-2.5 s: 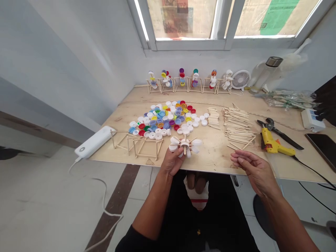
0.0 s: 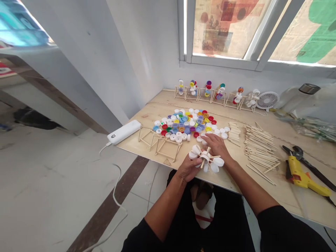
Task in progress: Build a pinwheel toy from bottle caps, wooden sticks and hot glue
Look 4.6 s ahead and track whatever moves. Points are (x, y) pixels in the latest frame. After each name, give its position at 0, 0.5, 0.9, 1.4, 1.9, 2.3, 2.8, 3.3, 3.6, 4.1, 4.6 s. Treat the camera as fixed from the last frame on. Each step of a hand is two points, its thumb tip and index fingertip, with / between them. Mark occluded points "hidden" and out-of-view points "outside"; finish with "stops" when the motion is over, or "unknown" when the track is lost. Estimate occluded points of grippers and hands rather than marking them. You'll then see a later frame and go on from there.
white bottle cap: hidden hidden (217, 147) (224, 149) (225, 153) stops
left hand: (202, 161)/(204, 153) (202, 161)/(204, 153) (201, 160)/(203, 152) (202, 160)/(203, 153) (203, 160)/(203, 152) (205, 160)/(204, 152) (208, 157)/(206, 150) stops
right hand: (205, 146)/(201, 138) (214, 150)/(209, 145) (219, 151)/(218, 143) (222, 152)/(221, 144) (232, 157)/(229, 153) (240, 174)/(233, 174) (239, 175)/(232, 175) (238, 176)/(231, 175) (238, 176)/(232, 176) (262, 184)/(251, 188) (308, 187)/(308, 177)

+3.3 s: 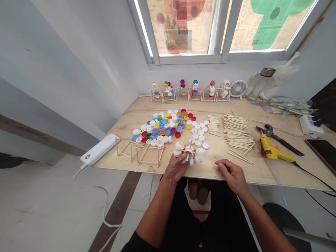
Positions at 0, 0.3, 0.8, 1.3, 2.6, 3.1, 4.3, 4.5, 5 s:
yellow hot glue gun: (271, 150) (271, 150) (271, 150) (271, 150) (264, 152) (233, 170) (222, 166) stops
left hand: (187, 155)/(185, 149) (187, 155)/(185, 149) (186, 155)/(185, 149) (187, 156)/(186, 149) (191, 157)/(189, 149) (193, 156)/(190, 150) (196, 158)/(192, 150) stops
right hand: (219, 164)/(215, 165) (219, 164)/(215, 165) (238, 166)/(231, 172) (279, 158)/(278, 149) (249, 158)/(248, 153) (224, 174)/(222, 167) (216, 170)/(220, 174) stops

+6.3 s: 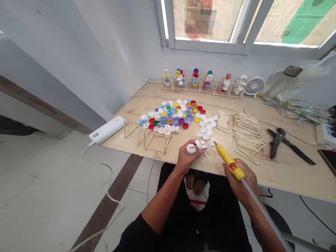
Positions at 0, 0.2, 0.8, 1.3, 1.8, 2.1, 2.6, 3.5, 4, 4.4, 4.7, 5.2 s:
yellow hot glue gun: (230, 162) (233, 161) (233, 168) (225, 167) (225, 167) (227, 166) (226, 167) (228, 166) (233, 168) (263, 170) (267, 167) (286, 155)
right hand: (226, 166)/(229, 170) (228, 164)/(232, 168) (226, 170)/(231, 174) (224, 170)/(225, 171) (226, 169)/(226, 170) (227, 169)/(226, 170) (228, 169)/(226, 170) (227, 168)/(227, 169) (228, 170)/(231, 172) (246, 170)/(244, 162) (260, 170)/(262, 161) (289, 159)/(286, 154)

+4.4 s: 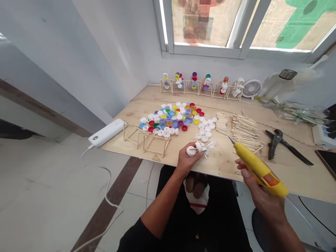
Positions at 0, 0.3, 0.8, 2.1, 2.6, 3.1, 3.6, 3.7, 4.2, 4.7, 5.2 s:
white bottle-cap pinwheel rotor: (200, 148) (199, 147) (198, 146) (187, 142) (189, 142) (193, 145) stops
yellow hot glue gun: (260, 170) (264, 168) (283, 155) stops
white bottle cap: hidden (212, 142) (212, 142) (212, 142) (213, 144) (218, 145) (207, 143) (206, 142) (207, 143) (205, 141) (204, 143)
left hand: (204, 154)/(200, 147) (204, 154)/(199, 147) (202, 152)/(198, 145) (189, 145)/(186, 139) (189, 146)/(186, 140) (194, 150)/(192, 143) (195, 151)/(193, 144) (195, 151)/(193, 144) (196, 152)/(194, 145) (194, 150)/(192, 144) (191, 148)/(191, 144)
right hand: (244, 171)/(242, 163) (258, 171)/(260, 162) (287, 159)/(283, 154) (218, 144)/(218, 143) (211, 146)/(213, 143) (218, 150)/(216, 140) (207, 148)/(203, 139) (207, 147)/(203, 139) (205, 146)/(204, 140) (207, 147)/(204, 137) (206, 148)/(204, 144)

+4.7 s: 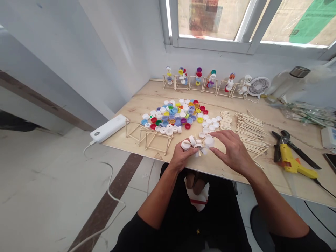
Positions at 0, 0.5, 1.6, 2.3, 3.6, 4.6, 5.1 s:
white bottle-cap pinwheel rotor: (197, 144) (196, 146) (194, 146) (195, 146) (196, 153) (199, 155) (199, 155)
white bottle cap: (209, 141) (208, 144) (205, 142) (203, 136) (201, 137) (210, 147) (208, 149)
left hand: (198, 150)/(196, 143) (195, 148)/(195, 143) (193, 146)/(194, 144) (193, 147)/(195, 144) (194, 155)/(197, 149) (199, 158)/(200, 150) (199, 157)/(199, 152)
right hand: (212, 148)/(209, 137) (211, 148)/(209, 145) (207, 146)/(207, 147) (207, 147)/(207, 147) (202, 139)/(202, 135) (213, 155)/(208, 152) (211, 156)/(206, 156)

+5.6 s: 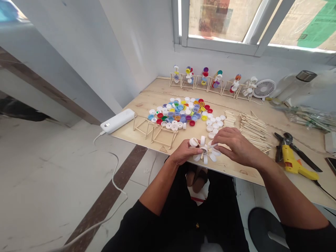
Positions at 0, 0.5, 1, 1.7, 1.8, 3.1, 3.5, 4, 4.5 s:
white bottle-cap pinwheel rotor: (204, 150) (204, 150) (202, 149) (203, 149) (203, 149) (206, 145) (209, 149) (206, 147) (217, 151)
white bottle cap: (213, 144) (214, 145) (212, 143) (212, 144) (212, 144) (214, 138) (217, 144) (213, 140) (226, 143)
left hand: (204, 152)/(203, 147) (204, 152)/(203, 146) (202, 151)/(203, 147) (202, 151)/(202, 147) (202, 151)/(202, 147) (210, 152)/(205, 143) (212, 156)/(208, 145) (207, 156)/(201, 140) (157, 140)/(154, 135)
right hand: (215, 147)/(212, 148) (217, 150)/(212, 147) (213, 147)/(212, 146) (212, 147)/(213, 148) (212, 148)/(213, 148) (219, 158)/(213, 159) (213, 157)/(209, 158) (210, 155)/(207, 158) (219, 156)/(217, 159)

